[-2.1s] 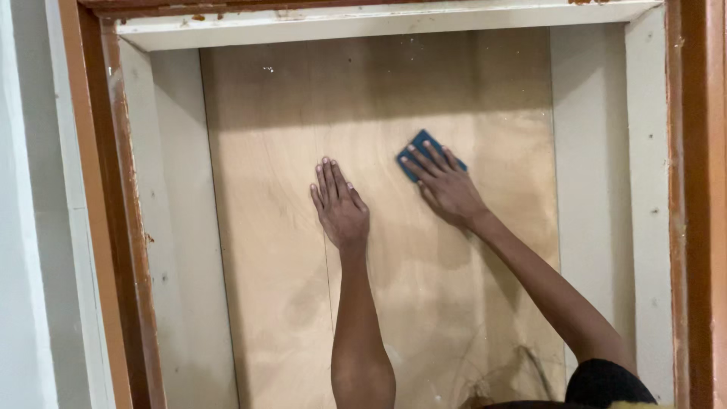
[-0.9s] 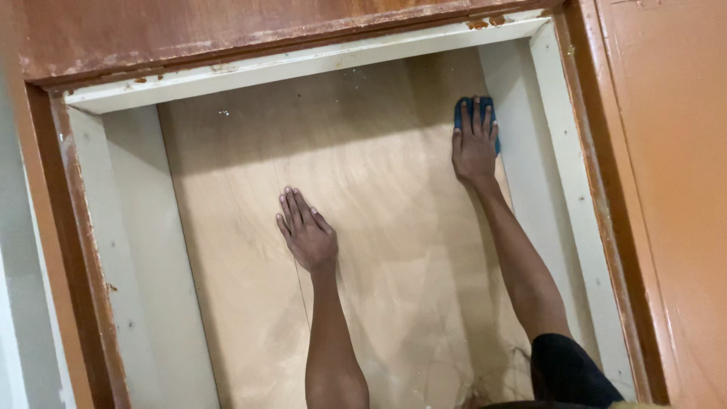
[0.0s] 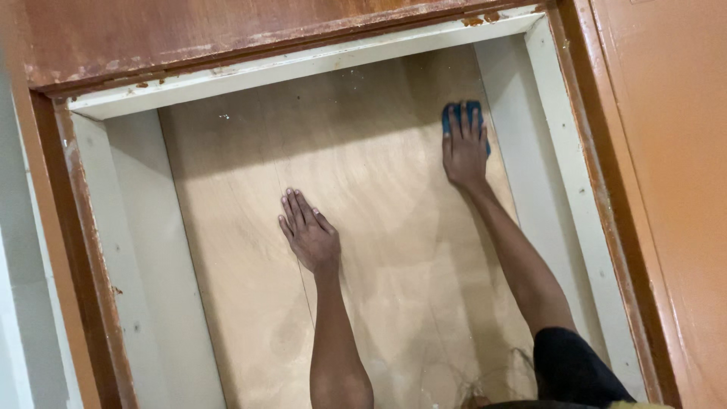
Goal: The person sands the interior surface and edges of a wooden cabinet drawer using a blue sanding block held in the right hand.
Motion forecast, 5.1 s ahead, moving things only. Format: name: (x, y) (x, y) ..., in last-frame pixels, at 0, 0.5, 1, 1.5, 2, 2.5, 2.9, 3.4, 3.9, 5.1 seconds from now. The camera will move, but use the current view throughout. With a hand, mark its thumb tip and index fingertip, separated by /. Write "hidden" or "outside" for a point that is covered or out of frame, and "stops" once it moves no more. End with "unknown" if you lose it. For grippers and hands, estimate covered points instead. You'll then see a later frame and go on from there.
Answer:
blue sanding pad: (465, 127) (464, 167) (448, 152) (432, 148) (430, 165) (360, 197) (346, 199) (318, 192) (311, 181) (310, 259)
left hand: (314, 211)/(295, 190) (314, 212)/(296, 191) (323, 206)/(307, 183) (320, 198)/(304, 175) (327, 199)/(312, 175) (323, 190)/(304, 164) (305, 231)/(294, 205) (236, 292)/(214, 270) (224, 273)/(201, 251) (240, 235)/(216, 213)
right hand: (447, 134)/(453, 107) (446, 173)/(453, 146) (432, 156)/(438, 131) (412, 154)/(417, 125) (408, 179)/(411, 150) (347, 223)/(335, 195) (335, 221)/(320, 195) (309, 213)/(291, 188) (302, 202)/(285, 178) (289, 271)/(287, 240)

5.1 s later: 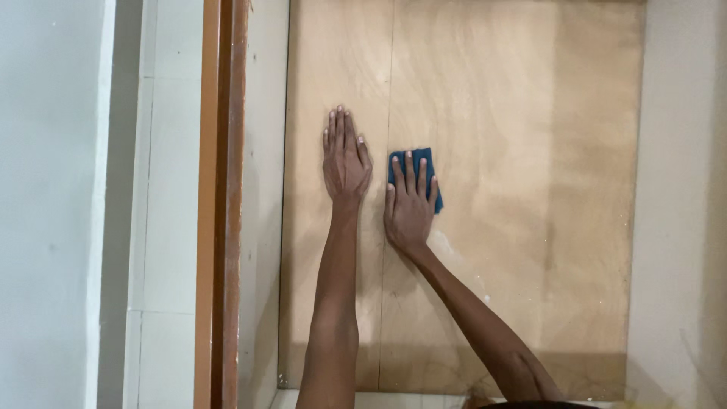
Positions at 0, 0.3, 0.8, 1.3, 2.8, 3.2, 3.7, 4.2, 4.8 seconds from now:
blue sanding pad: (415, 181) (416, 178) (433, 204) (439, 186) (524, 245) (566, 282) (590, 276) (597, 268) (600, 269)
left hand: (360, 136)/(348, 109) (366, 145)/(351, 120) (362, 130)/(356, 101) (360, 112)/(355, 86) (380, 117)/(379, 91) (387, 114)/(384, 89) (590, 130)/(621, 106) (606, 132)/(641, 119) (608, 137)/(642, 122)
right hand: (391, 185)/(398, 157) (396, 186)/(398, 158) (412, 217)/(413, 188) (418, 206)/(418, 173) (494, 249)/(510, 224) (545, 274)/(572, 260) (565, 267)/(595, 253) (565, 258)/(595, 243) (564, 256)/(598, 243)

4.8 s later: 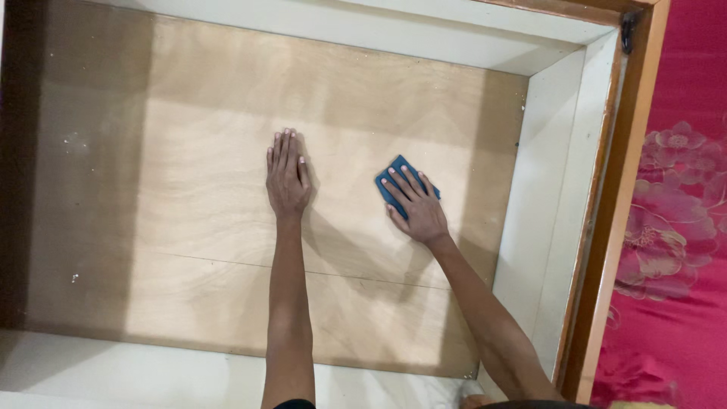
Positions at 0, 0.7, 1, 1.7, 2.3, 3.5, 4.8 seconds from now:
blue sanding pad: (407, 184) (405, 182) (470, 131) (442, 159) (435, 195) (441, 244) (479, 162)
left hand: (298, 157)/(293, 133) (298, 157)/(296, 132) (295, 162)/(295, 138) (293, 152)/(289, 129) (292, 155)/(290, 132) (297, 157)/(291, 133) (320, 182)/(312, 151)
right hand: (390, 207)/(384, 180) (394, 203)/(386, 178) (438, 127)/(464, 106) (421, 165)/(432, 139) (416, 207)/(421, 181) (417, 252)/(435, 229) (463, 164)/(479, 144)

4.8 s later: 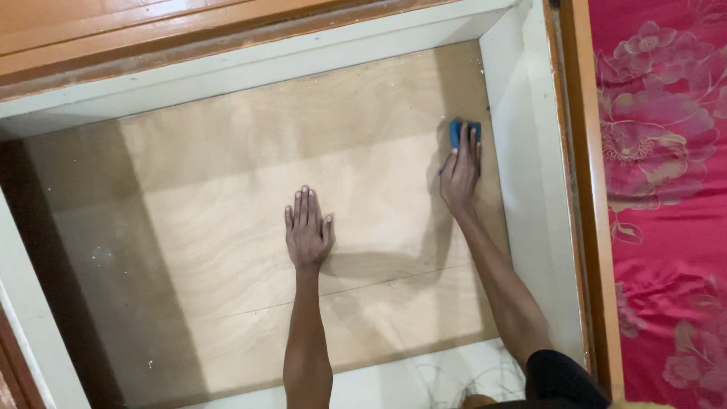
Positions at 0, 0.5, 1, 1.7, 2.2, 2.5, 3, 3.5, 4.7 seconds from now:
blue sanding pad: (465, 143) (457, 3) (467, 5) (332, 24) (246, 28) (252, 12) (212, 26) (171, 30) (12, 69)
left hand: (328, 215)/(310, 191) (332, 215)/(311, 190) (335, 213)/(313, 189) (338, 213)/(313, 184) (235, 200)/(204, 179) (234, 199)/(204, 181) (237, 198)/(207, 183) (237, 194)/(207, 178) (242, 188)/(210, 175)
right hand: (451, 151)/(459, 126) (438, 4)/outside (458, 18)/outside (326, 42)/(313, 9) (244, 48)/(220, 16) (253, 33)/(219, 6) (234, 55)/(176, 28) (202, 57)/(132, 32) (66, 89)/(1, 86)

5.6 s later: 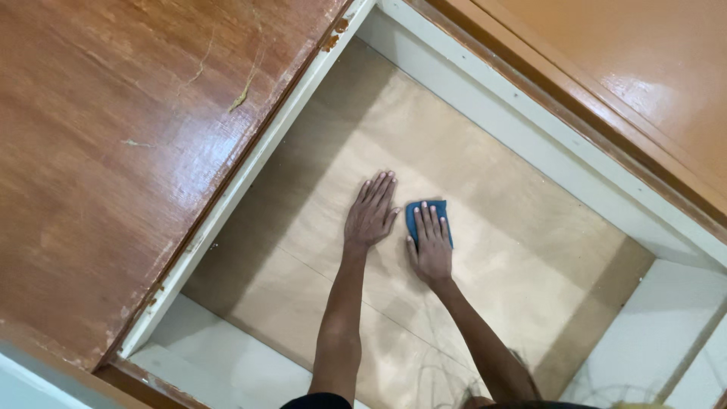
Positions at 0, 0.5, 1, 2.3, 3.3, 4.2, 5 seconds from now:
blue sanding pad: (429, 225) (423, 224) (427, 241) (403, 355) (438, 325) (364, 348) (338, 352)
left hand: (398, 206)/(393, 175) (398, 219)/(390, 185) (394, 327)/(412, 312) (379, 342)/(371, 307) (374, 332)/(377, 297) (363, 313)/(365, 280) (361, 275)/(354, 243)
right hand: (409, 238)/(418, 209) (402, 235)/(411, 209) (410, 252)/(416, 226) (403, 390)/(384, 370) (435, 354)/(422, 332) (374, 381)/(345, 372) (343, 385)/(325, 368)

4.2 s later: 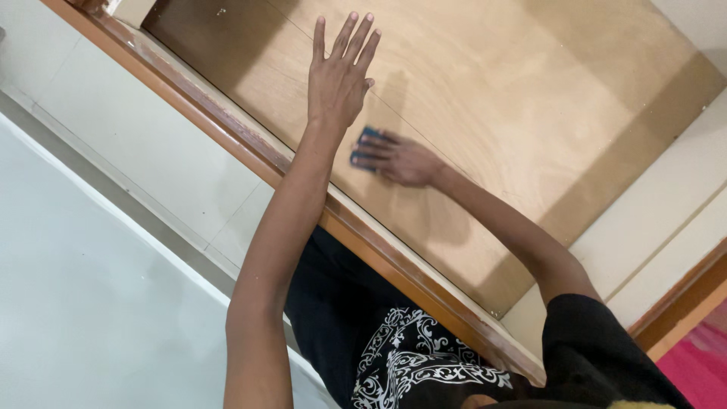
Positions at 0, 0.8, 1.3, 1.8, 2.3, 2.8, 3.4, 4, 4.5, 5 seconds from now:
blue sanding pad: (374, 151) (348, 159) (351, 130) (356, 98) (369, 95) (313, 52) (290, 43) (345, 31) (425, 76) (453, 109)
left hand: (375, 82)/(380, 31) (376, 27)/outside (396, 1)/outside unknown
right hand: (380, 174)/(352, 159) (349, 179)/(333, 164) (335, 151)/(323, 131) (352, 119)/(334, 94) (413, 70)/(417, 38) (435, 67)/(446, 36) (436, 66)/(446, 37) (450, 89)/(453, 60) (510, 130)/(529, 108) (508, 131)/(530, 111)

